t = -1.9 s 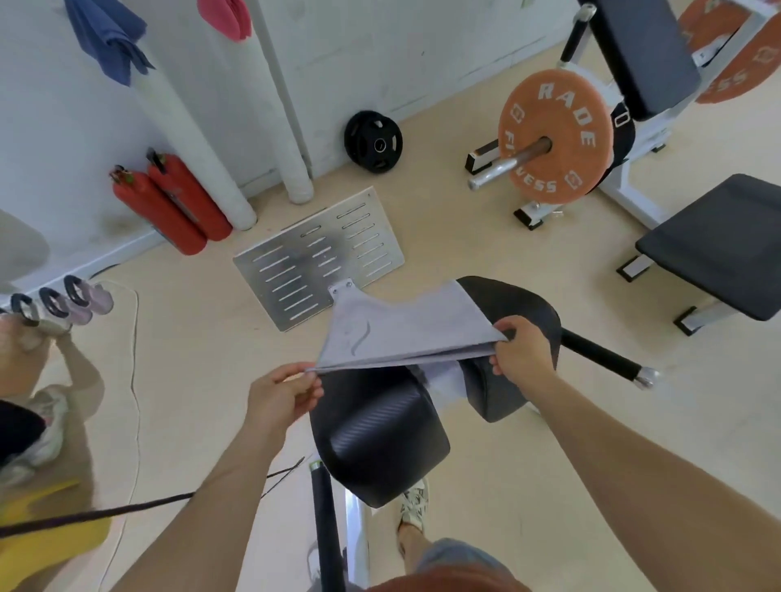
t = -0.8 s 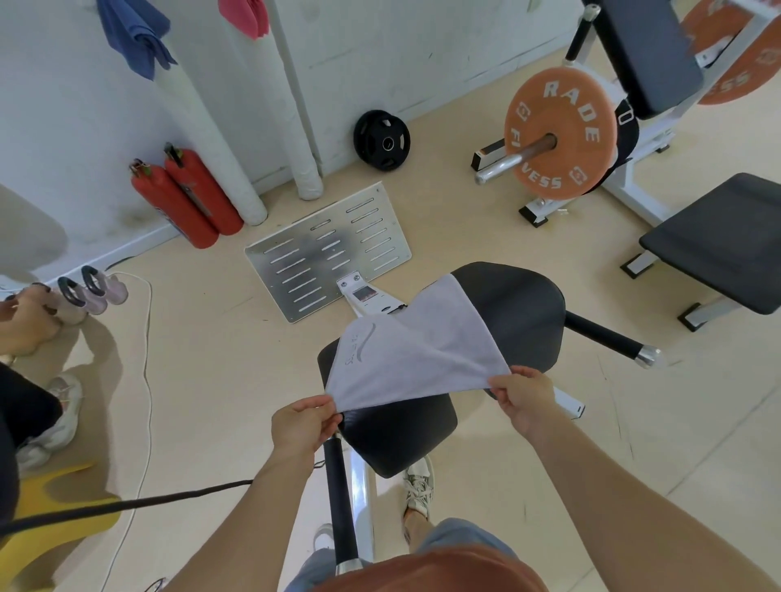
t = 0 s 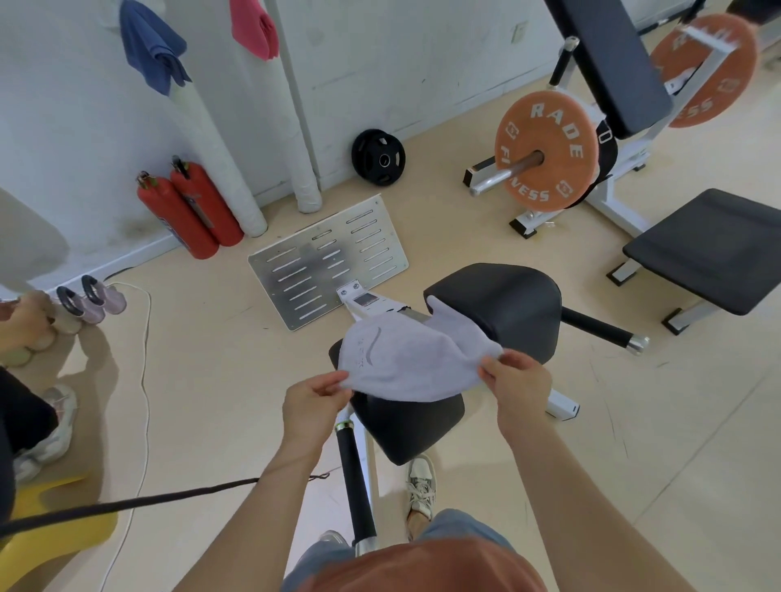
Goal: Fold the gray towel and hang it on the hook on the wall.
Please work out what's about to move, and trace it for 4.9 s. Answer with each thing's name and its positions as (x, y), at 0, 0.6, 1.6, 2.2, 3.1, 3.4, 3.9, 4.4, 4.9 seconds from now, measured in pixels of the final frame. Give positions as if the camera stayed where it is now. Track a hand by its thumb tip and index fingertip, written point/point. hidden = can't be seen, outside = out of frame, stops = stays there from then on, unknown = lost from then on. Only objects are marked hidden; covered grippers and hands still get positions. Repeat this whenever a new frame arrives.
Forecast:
gray towel: (412, 358) (415, 354) (422, 311) (421, 279) (417, 336) (422, 351) (435, 377) (424, 376) (416, 354)
left hand: (348, 395)/(349, 375) (403, 326)/(416, 319) (389, 276)/(406, 264) (377, 244)/(385, 232) (420, 382)/(428, 378) (437, 405)/(440, 402) (427, 362)/(428, 355) (368, 344)/(357, 334) (366, 331)/(365, 318)
right hand: (483, 360)/(492, 354) (420, 324)/(418, 319) (454, 309)/(448, 306) (478, 240)/(468, 234) (489, 343)/(479, 344) (487, 358)/(468, 375) (480, 409)/(473, 400) (476, 419)/(480, 411) (395, 396)/(408, 384)

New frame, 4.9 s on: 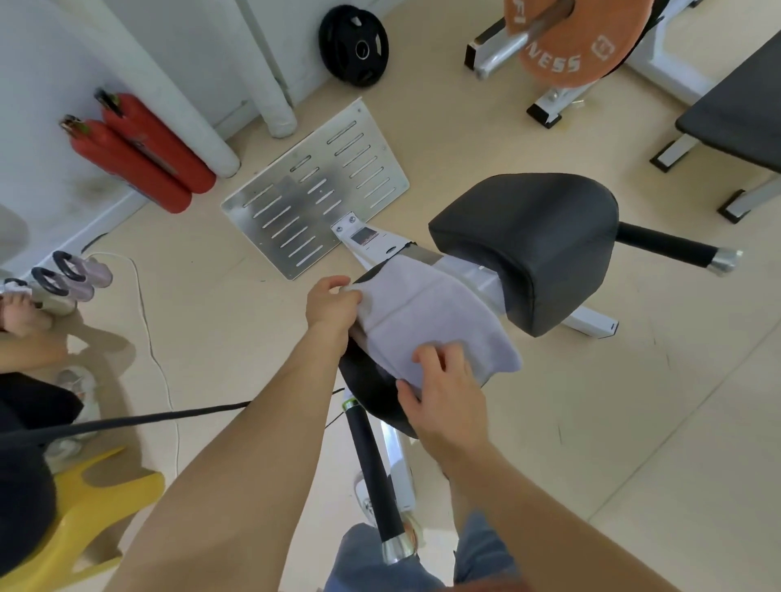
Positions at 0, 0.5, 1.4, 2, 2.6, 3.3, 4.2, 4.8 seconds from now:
gray towel: (427, 320) (417, 321) (419, 334) (420, 336) (428, 358) (396, 343) (406, 311) (266, 318)
left hand: (358, 296)/(355, 277) (341, 302)/(343, 283) (415, 278)/(417, 252) (391, 281)/(379, 292) (374, 313)/(365, 306) (390, 302)/(392, 301) (311, 265)/(353, 280) (302, 266)/(276, 206)
right hand: (405, 380)/(420, 363) (428, 385)/(423, 381) (435, 314)/(448, 284) (460, 330)/(502, 326) (490, 385)/(497, 378) (411, 304)/(396, 325) (461, 261)/(474, 298) (205, 233)/(245, 162)

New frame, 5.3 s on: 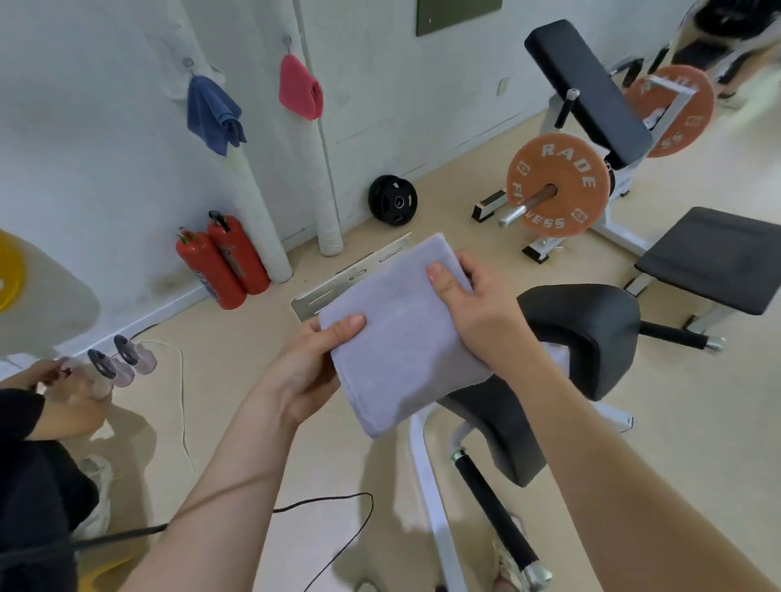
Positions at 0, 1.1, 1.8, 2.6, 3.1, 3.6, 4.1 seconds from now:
gray towel: (403, 334) (287, 170) (189, 27) outside outside outside outside
left hand: (376, 318)/(384, 311) (258, 140)/(247, 108) outside outside outside outside outside
right hand: (429, 261)/(436, 282) (272, 125)/(278, 129) outside outside outside outside outside

